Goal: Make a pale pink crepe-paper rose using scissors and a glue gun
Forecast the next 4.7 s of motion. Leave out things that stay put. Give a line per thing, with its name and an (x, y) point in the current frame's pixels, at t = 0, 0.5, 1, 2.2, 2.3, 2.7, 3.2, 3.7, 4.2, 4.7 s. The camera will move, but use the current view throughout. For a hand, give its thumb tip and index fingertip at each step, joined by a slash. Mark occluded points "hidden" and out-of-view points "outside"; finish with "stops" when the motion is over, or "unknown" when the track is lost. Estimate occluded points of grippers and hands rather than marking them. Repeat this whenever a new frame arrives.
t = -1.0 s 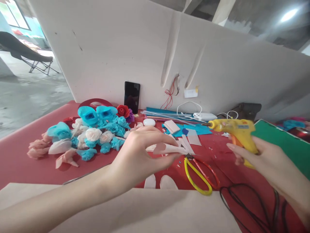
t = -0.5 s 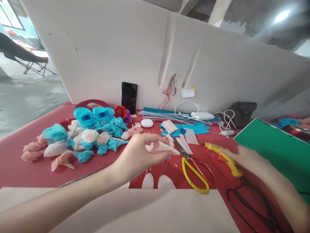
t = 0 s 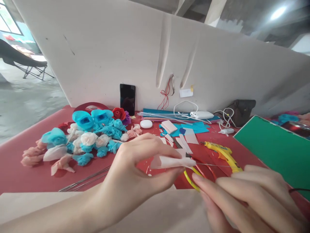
pale pink crepe-paper rose on a wire stem: (173, 162) (177, 171) (180, 174) (183, 183) (183, 182) (177, 172) (178, 168) (176, 167) (178, 167) (178, 169)
left hand: (177, 165)/(185, 164) (181, 171)/(188, 170) (178, 175)/(189, 173) (176, 180)/(191, 178) (181, 180)/(194, 179) (185, 177)/(188, 174) (180, 176)/(188, 175) (179, 174)/(189, 168) (178, 175)/(186, 170) (179, 173)/(187, 169)
right hand: (206, 187)/(194, 181) (205, 194)/(192, 184) (204, 189)/(195, 180) (215, 181)/(202, 180) (220, 176)/(205, 175) (204, 186)/(198, 173) (207, 181)/(204, 169) (200, 185)/(194, 166) (204, 190)/(196, 165) (203, 199)/(192, 169)

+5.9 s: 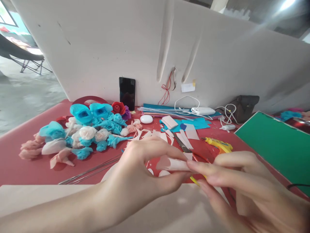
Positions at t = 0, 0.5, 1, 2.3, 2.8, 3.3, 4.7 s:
pale pink crepe-paper rose on a wire stem: (175, 164) (178, 162) (169, 151) (159, 134) (168, 140) (181, 186) (139, 184)
left hand: (180, 172)/(190, 168) (176, 167)/(189, 163) (170, 152)/(176, 149) (163, 136)/(168, 134) (173, 144)/(174, 141) (193, 194)/(194, 188) (145, 186)/(145, 186)
right hand: (207, 183)/(205, 179) (208, 164)/(215, 156) (205, 151)/(207, 151) (190, 179)/(198, 184) (187, 138)/(198, 148) (185, 142)/(188, 144) (168, 140)/(168, 142)

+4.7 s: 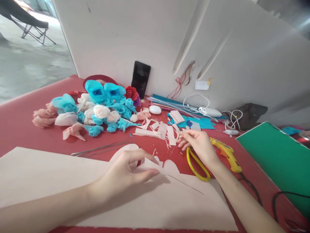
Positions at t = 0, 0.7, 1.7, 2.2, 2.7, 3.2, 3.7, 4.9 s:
right hand: (178, 132)/(176, 135) (176, 137)/(184, 141) (183, 130)/(180, 130) (183, 130)/(180, 131) (179, 137)/(183, 133) (186, 128)/(182, 127) (186, 128)/(184, 129) (182, 139)/(186, 129)

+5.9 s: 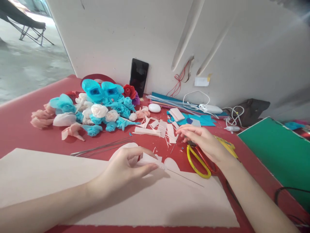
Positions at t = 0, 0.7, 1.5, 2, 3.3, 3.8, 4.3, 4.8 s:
pale pink crepe-paper rose on a wire stem: (150, 161) (171, 155) (211, 112) (223, 106) (189, 117) (203, 111) (192, 116) (191, 122)
left hand: (156, 162)/(154, 163) (178, 160)/(183, 160) (171, 123)/(177, 114) (187, 135)/(190, 138) (180, 131)/(189, 125) (187, 132)/(186, 136) (178, 123)/(163, 138) (200, 139)/(203, 141)
right hand: (183, 130)/(178, 134) (179, 165)/(176, 164) (215, 124)/(208, 126) (225, 115)/(214, 119) (194, 128)/(190, 129) (210, 119)/(197, 124) (196, 124)/(193, 129) (197, 138)/(197, 146)

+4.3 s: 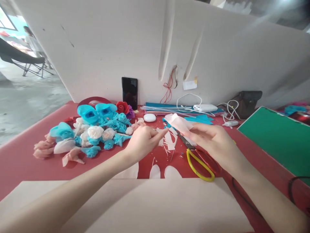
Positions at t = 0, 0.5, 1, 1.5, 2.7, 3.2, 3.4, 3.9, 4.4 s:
pale pink crepe-paper rose on a wire stem: (178, 125) (177, 132) (177, 135) (178, 135) (174, 137) (178, 137) (175, 135) (178, 138) (178, 141)
left hand: (169, 132)/(157, 149) (186, 148)/(189, 149) (190, 151)/(191, 154) (189, 153)/(193, 145) (187, 139)/(184, 140) (193, 139)/(187, 139) (189, 137)/(182, 135) (185, 142)/(187, 139) (185, 145)/(190, 142)
right hand: (183, 132)/(183, 137) (183, 146)/(185, 154) (184, 150)/(185, 158) (188, 147)/(195, 166) (197, 146)/(197, 145) unknown

